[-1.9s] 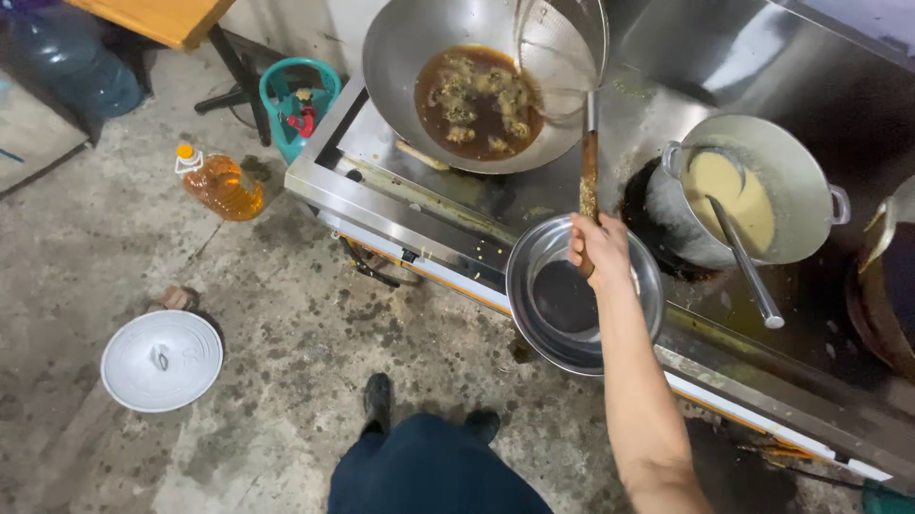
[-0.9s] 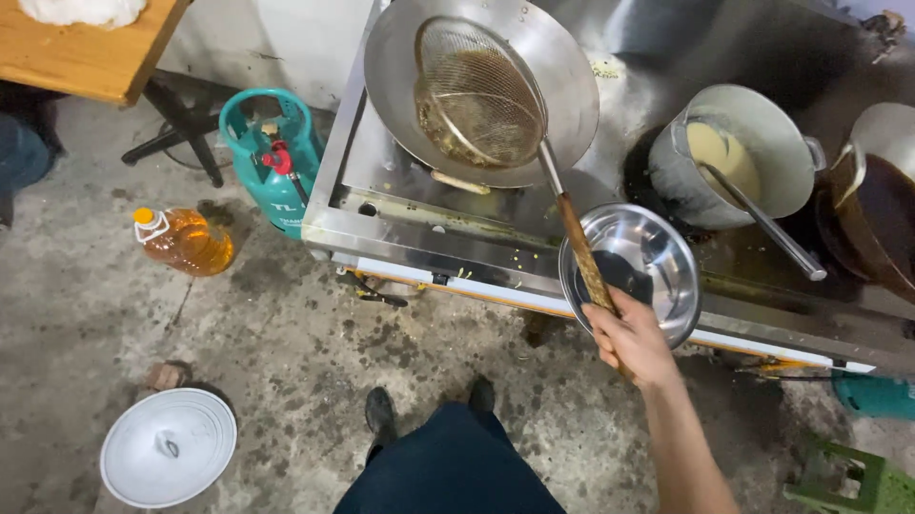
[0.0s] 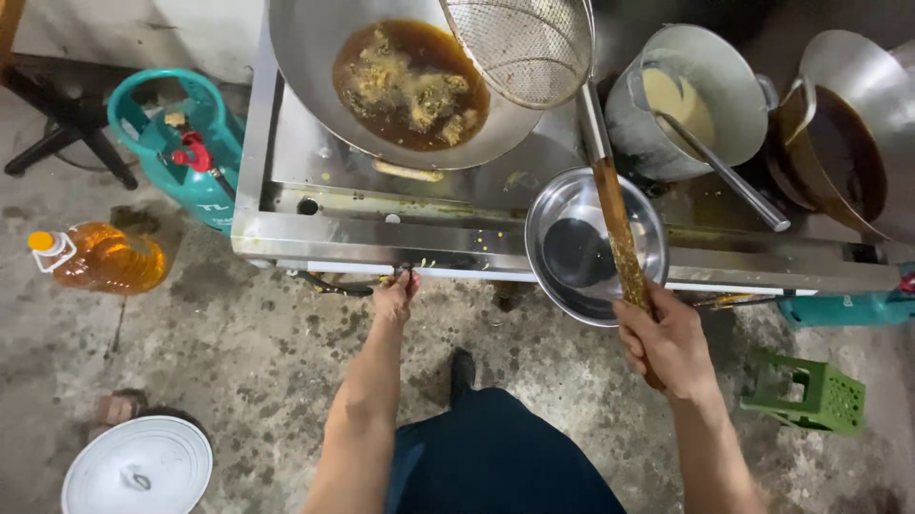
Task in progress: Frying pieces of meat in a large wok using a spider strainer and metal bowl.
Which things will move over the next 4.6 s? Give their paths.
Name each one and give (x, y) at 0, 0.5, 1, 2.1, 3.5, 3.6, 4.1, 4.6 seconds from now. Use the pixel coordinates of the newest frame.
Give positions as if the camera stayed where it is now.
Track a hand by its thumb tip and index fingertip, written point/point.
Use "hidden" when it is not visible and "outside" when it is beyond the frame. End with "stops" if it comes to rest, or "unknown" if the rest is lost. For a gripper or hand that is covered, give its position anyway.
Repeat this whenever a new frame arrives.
wire spider strainer with wooden handle: (592, 119) (579, 117) (569, 139) (520, 151) (583, 81) (573, 87) (578, 110) (608, 136)
left hand: (407, 270)/(405, 272) (397, 274)/(395, 275) (372, 451)/(338, 425) outside/(413, 510) outside/(402, 505) outside outside/(411, 508) outside
right hand: (620, 304)/(614, 293) (598, 284)/(596, 282) (593, 261)/(592, 264) (572, 291)/(568, 289) (580, 209)/(587, 215) (579, 206)/(585, 210) (626, 253)/(626, 255) (671, 292)/(668, 289)

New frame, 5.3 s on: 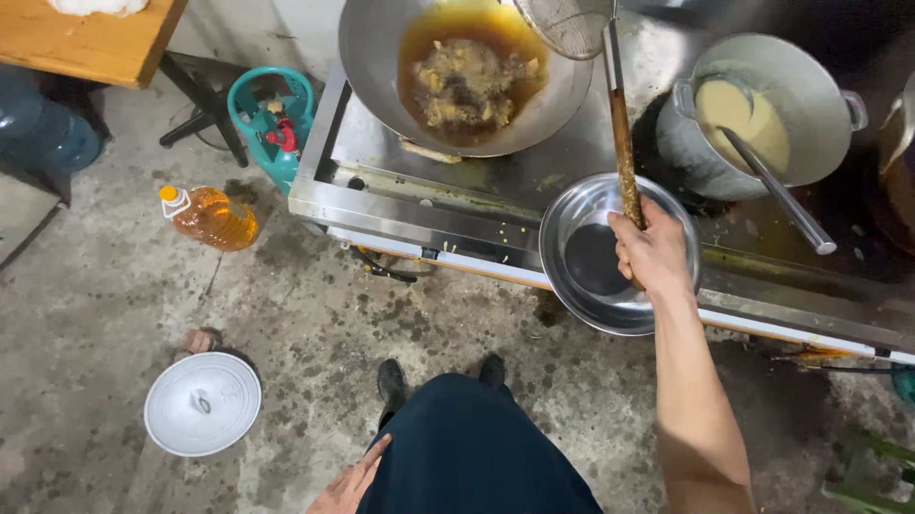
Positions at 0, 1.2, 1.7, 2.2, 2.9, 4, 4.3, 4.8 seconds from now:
wire spider strainer with wooden handle: (612, 60) (540, 67) (572, 81) (524, 82) (527, 90) (604, 58) (584, 62) (520, 71)
left hand: (359, 470)/(383, 448) (360, 473)/(381, 449) (378, 467)/(382, 440) (355, 467)/(383, 443) (361, 468)/(386, 445) (363, 466)/(388, 444) (372, 463)/(390, 441) (362, 467)/(387, 443)
right hand: (609, 215)/(613, 210) (555, 217)/(556, 218) (577, 185)/(577, 190) (575, 216)/(574, 218) (561, 238)/(564, 226) (596, 205)/(602, 193) (583, 187)/(588, 190) (569, 211)/(569, 206)

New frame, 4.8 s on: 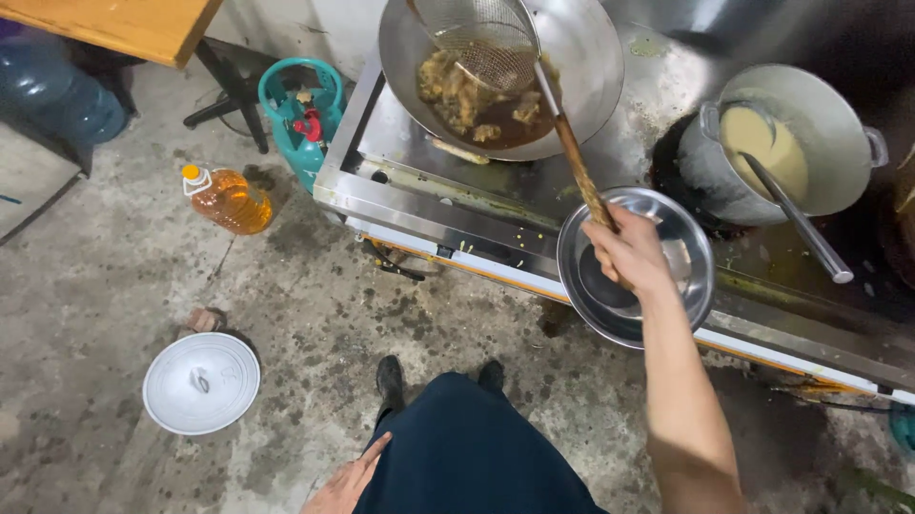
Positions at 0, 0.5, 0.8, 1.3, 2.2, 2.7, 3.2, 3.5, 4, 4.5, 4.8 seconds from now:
wire spider strainer with wooden handle: (548, 89) (559, 141) (573, 101) (618, 94) (530, 101) (599, 92) (611, 122) (585, 122) (595, 76) (540, 104) (575, 91)
left hand: (355, 469)/(383, 445) (362, 464)/(379, 442) (369, 466)/(387, 441) (376, 475)/(385, 446) (373, 473)/(384, 445) (374, 471)/(384, 442) (372, 467)/(388, 438) (369, 470)/(384, 447) (377, 475)/(385, 451) stops
right hand: (585, 227)/(585, 223) (626, 284)/(622, 258) (593, 247)/(600, 220) (602, 217)/(605, 221) (570, 250)/(572, 251) (602, 251)/(609, 228) (610, 265)/(619, 243) (607, 258)/(602, 261) (603, 186)/(607, 192) (593, 240)/(590, 241) (622, 260)/(623, 232)

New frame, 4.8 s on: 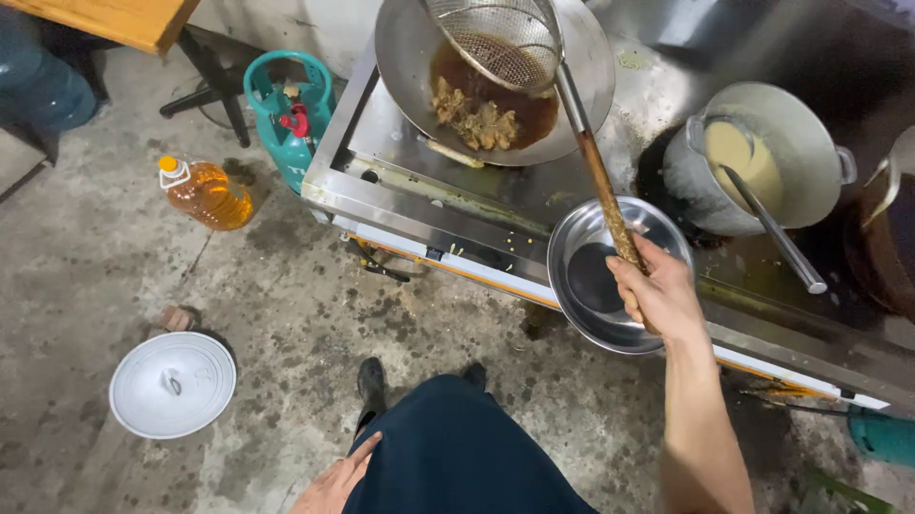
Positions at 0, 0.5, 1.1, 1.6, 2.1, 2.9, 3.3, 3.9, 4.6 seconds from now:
wire spider strainer with wooden handle: (570, 99) (563, 142) (614, 94) (550, 125) (535, 108) (590, 111) (542, 129) (581, 111) (578, 139)
left hand: (360, 472)/(371, 441) (362, 471)/(368, 438) (363, 471)/(372, 443) (348, 464)/(373, 442) (352, 469)/(371, 444) (350, 476)/(361, 449) (331, 467)/(361, 442) (339, 481)/(355, 453) (338, 472)/(360, 448)
right hand: (611, 264)/(611, 237) (607, 282)/(608, 267) (600, 221)/(601, 222) (561, 234)/(557, 234) (565, 260)/(560, 248) (593, 263)/(596, 241) (569, 262)/(569, 256) (579, 255)/(582, 236) (586, 269)/(586, 273)

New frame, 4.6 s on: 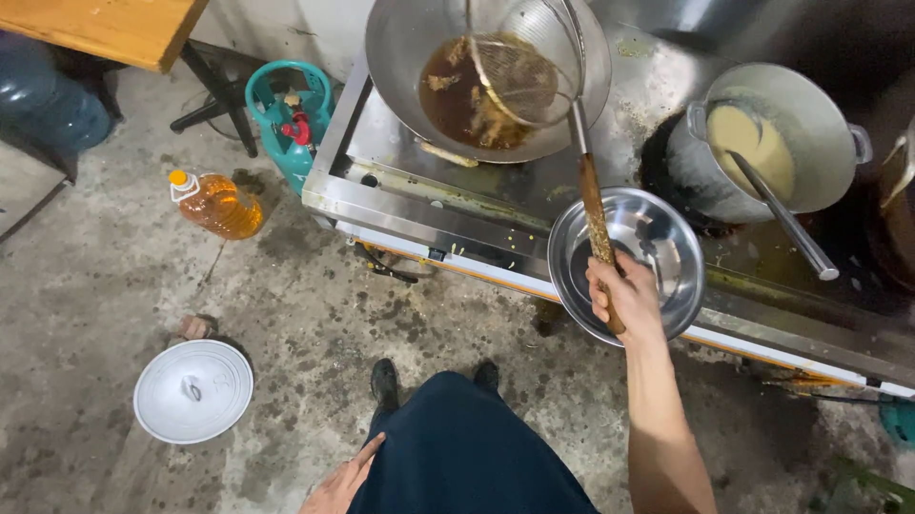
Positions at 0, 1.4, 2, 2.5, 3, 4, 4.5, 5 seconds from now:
wire spider strainer with wooden handle: (579, 127) (565, 96) (549, 136) (600, 89) (564, 118) (538, 111) (579, 113) (575, 145)
left hand: (354, 468)/(374, 443) (343, 466)/(370, 442) (344, 464)/(372, 442) (345, 473)/(374, 450) (355, 489)/(373, 448) (342, 474)/(370, 448) (348, 464)/(378, 444) (357, 473)/(376, 444)
right hand: (592, 261)/(592, 264) (606, 257)/(605, 246) (594, 274)/(596, 247) (592, 226)/(597, 214) (574, 246)/(575, 252) (574, 215)/(563, 214) (628, 271)/(623, 265) (620, 287)/(620, 265)

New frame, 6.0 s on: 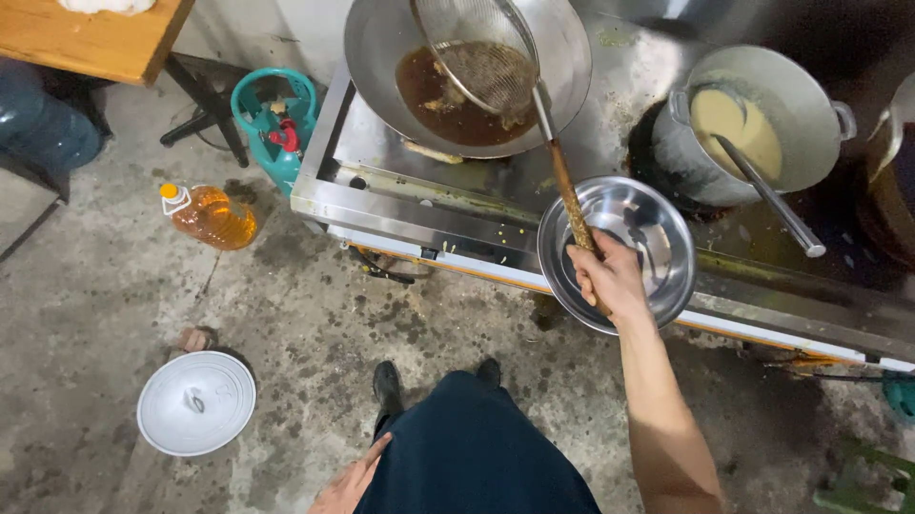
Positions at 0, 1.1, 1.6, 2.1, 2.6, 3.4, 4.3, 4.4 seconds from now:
wire spider strainer with wooden handle: (543, 111) (590, 94) (589, 84) (530, 94) (526, 113) (569, 91) (598, 97) (596, 97)
left hand: (352, 464)/(381, 442) (355, 481)/(377, 448) (360, 482)/(386, 450) (354, 480)/(377, 449) (361, 479)/(374, 450) (356, 468)/(379, 443) (351, 474)/(375, 447) (349, 473)/(373, 448)
right hand: (571, 249)/(570, 239) (580, 227)/(582, 229) (559, 209)/(562, 212) (546, 194)/(541, 198) (566, 259)/(562, 249) (577, 247)/(588, 219) (588, 239)/(593, 224) (587, 239)/(593, 222)

